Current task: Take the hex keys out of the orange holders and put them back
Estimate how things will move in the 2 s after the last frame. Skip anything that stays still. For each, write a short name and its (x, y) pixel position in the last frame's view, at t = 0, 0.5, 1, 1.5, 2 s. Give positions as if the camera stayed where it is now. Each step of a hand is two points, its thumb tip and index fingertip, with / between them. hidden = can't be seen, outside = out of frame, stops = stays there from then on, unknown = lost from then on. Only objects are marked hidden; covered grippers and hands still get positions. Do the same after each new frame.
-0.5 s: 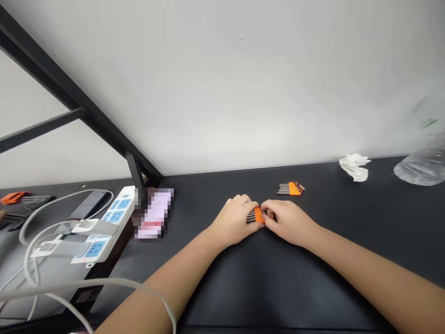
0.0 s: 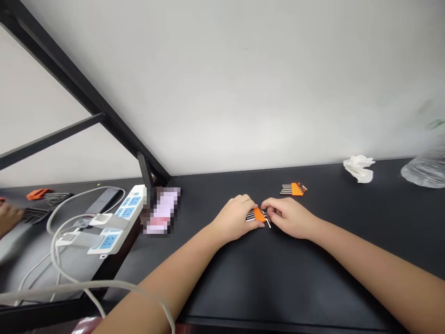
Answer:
right hand: (272, 213)/(264, 213) (270, 215)/(267, 220) (267, 213)/(258, 209) (264, 208)/(262, 210) (269, 205)/(274, 211)

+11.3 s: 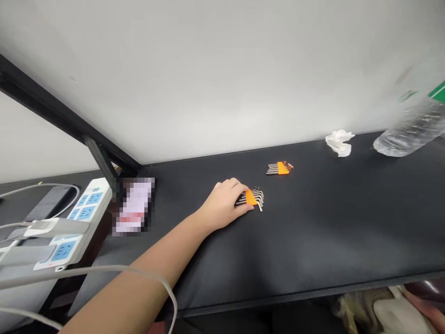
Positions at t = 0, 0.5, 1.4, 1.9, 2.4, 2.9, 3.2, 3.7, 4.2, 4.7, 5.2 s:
left hand: (253, 207)/(251, 195) (254, 212)/(250, 196) (253, 213)/(249, 198) (252, 211)/(244, 201) (251, 211)/(245, 200) (251, 211)/(245, 200) (250, 210)/(246, 199) (250, 210)/(246, 200) (250, 209)/(245, 199) (249, 206)/(240, 203) (252, 203)/(247, 191)

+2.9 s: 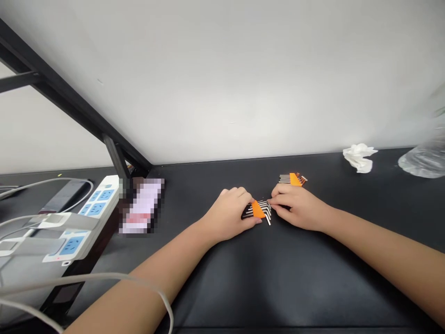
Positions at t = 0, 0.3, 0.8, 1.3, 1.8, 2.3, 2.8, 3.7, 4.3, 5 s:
orange hex key holder: (257, 210) (257, 209) (258, 209) (256, 209) (257, 206) (257, 204) (262, 207) (262, 210) (258, 204) (258, 197)
bunch of silver hex keys: (257, 210) (258, 210) (258, 209) (257, 210) (261, 206) (263, 205) (267, 207) (272, 209) (270, 203) (274, 199)
left hand: (260, 220)/(254, 208) (259, 220)/(255, 207) (259, 219)/(254, 208) (258, 218)/(254, 207) (258, 216)/(249, 211) (261, 212)/(257, 198) (263, 212)/(256, 209) (261, 213)/(261, 213) (261, 212)/(259, 197) (261, 202)/(264, 195)
right hand: (275, 205)/(270, 211) (277, 206)/(270, 208) (275, 205)/(267, 206) (275, 215)/(266, 207) (269, 213)/(257, 207) (271, 209)/(259, 204) (273, 208)/(263, 205) (272, 208)/(269, 207) (273, 209)/(260, 199) (267, 208)/(263, 204)

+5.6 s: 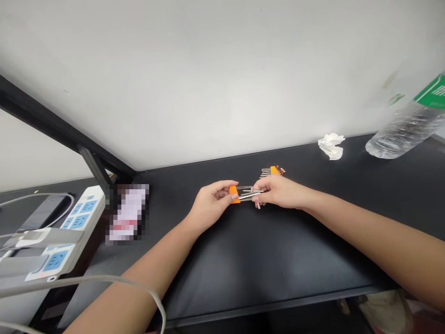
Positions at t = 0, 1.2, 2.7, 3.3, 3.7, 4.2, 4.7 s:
orange hex key holder: (234, 194) (225, 192) (235, 196) stops
largest silver hex key: hidden (252, 207) (254, 195) hidden hidden hidden hidden
long silver hex key: hidden hidden (259, 204) (259, 204) (259, 204) (264, 210) (253, 195)
medium silver hex key: hidden hidden (261, 208) (259, 206) (263, 212) (267, 228) (267, 228)
bunch of silver hex keys: (249, 194) (260, 191) stops
left hand: (239, 196)/(239, 185) (231, 190)/(231, 184) (236, 198)/(240, 188) (237, 197)/(238, 185) (236, 196)/(236, 191) (235, 197)/(237, 193) (238, 198)/(237, 196)
right hand: (253, 199)/(257, 206) (261, 181)/(262, 185) (267, 192)/(262, 194) (266, 213)/(271, 214) (276, 209)/(278, 213) (277, 202)/(274, 203) (267, 194)/(269, 198)

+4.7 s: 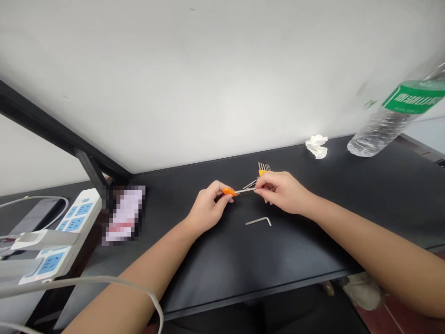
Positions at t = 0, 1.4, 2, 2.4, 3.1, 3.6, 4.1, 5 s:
medium silver hex key: (258, 220) (258, 220) (249, 192) (245, 193) (242, 199) hidden hidden hidden
thin silver hex key: hidden hidden hidden hidden (256, 184) (254, 191) (256, 196) (241, 197)
left hand: (232, 196)/(232, 194) (238, 195)/(234, 191) (236, 196)/(234, 195) (236, 198)/(235, 196) (238, 200)/(240, 197) (232, 196)/(238, 193) (234, 198)/(234, 193) (243, 205)/(238, 199)
right hand: (259, 190)/(260, 194) (254, 209)/(253, 202) (261, 194)/(264, 198) (258, 190)/(259, 197) (246, 203)/(248, 207) (265, 194)/(266, 197) (267, 199)/(268, 203) (244, 198)/(244, 201)

